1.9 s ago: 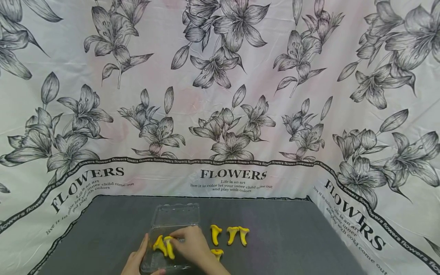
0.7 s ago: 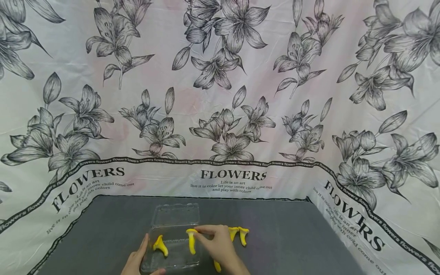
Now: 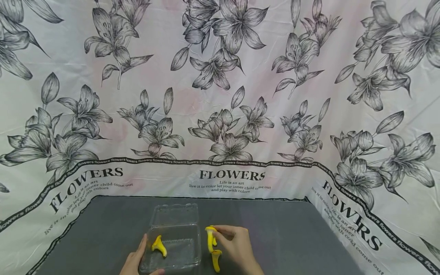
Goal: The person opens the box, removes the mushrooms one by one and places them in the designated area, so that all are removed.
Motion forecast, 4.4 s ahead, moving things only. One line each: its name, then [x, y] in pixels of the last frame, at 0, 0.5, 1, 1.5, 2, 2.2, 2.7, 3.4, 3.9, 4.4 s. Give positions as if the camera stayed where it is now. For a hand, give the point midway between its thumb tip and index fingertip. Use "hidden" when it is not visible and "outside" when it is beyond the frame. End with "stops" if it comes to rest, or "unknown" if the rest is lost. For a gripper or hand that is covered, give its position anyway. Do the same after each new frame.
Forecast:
yellow chanterelle mushroom: [210, 238] [226, 240] [235, 245] [230, 255] [230, 255] [229, 255] [228, 255] stops
right hand: [215, 228] [231, 230] [241, 236] [235, 245] [234, 245] [234, 246] [233, 249] [234, 250] [234, 248] [235, 243]

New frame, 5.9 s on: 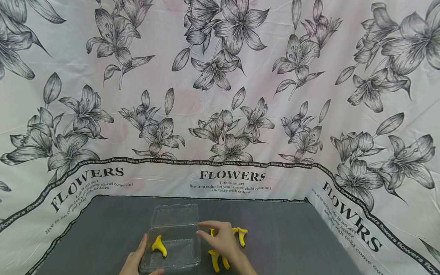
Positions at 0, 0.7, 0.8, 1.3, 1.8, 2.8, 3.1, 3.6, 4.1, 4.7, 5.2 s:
yellow chanterelle mushroom: [159, 245] [159, 245] [159, 245] [159, 245] [158, 245] [157, 253] [157, 253] [158, 252] [164, 243] [183, 240] [215, 232]
right hand: [200, 227] [173, 231] [171, 232] [163, 236] [162, 239] [159, 244] [160, 243] [162, 241] [170, 233] [190, 229] [223, 223]

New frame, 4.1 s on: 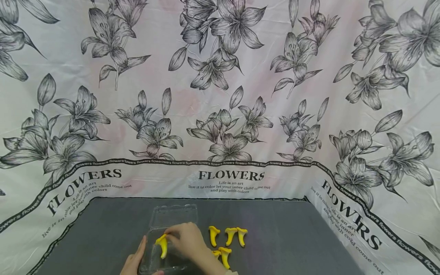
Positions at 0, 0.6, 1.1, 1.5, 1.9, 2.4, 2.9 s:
yellow chanterelle mushroom: [163, 244] [182, 241] [215, 233] [239, 237] [248, 251] [245, 258] [246, 257]
right hand: [169, 234] [189, 230] [222, 224] [246, 229] [255, 242] [251, 249] [252, 249]

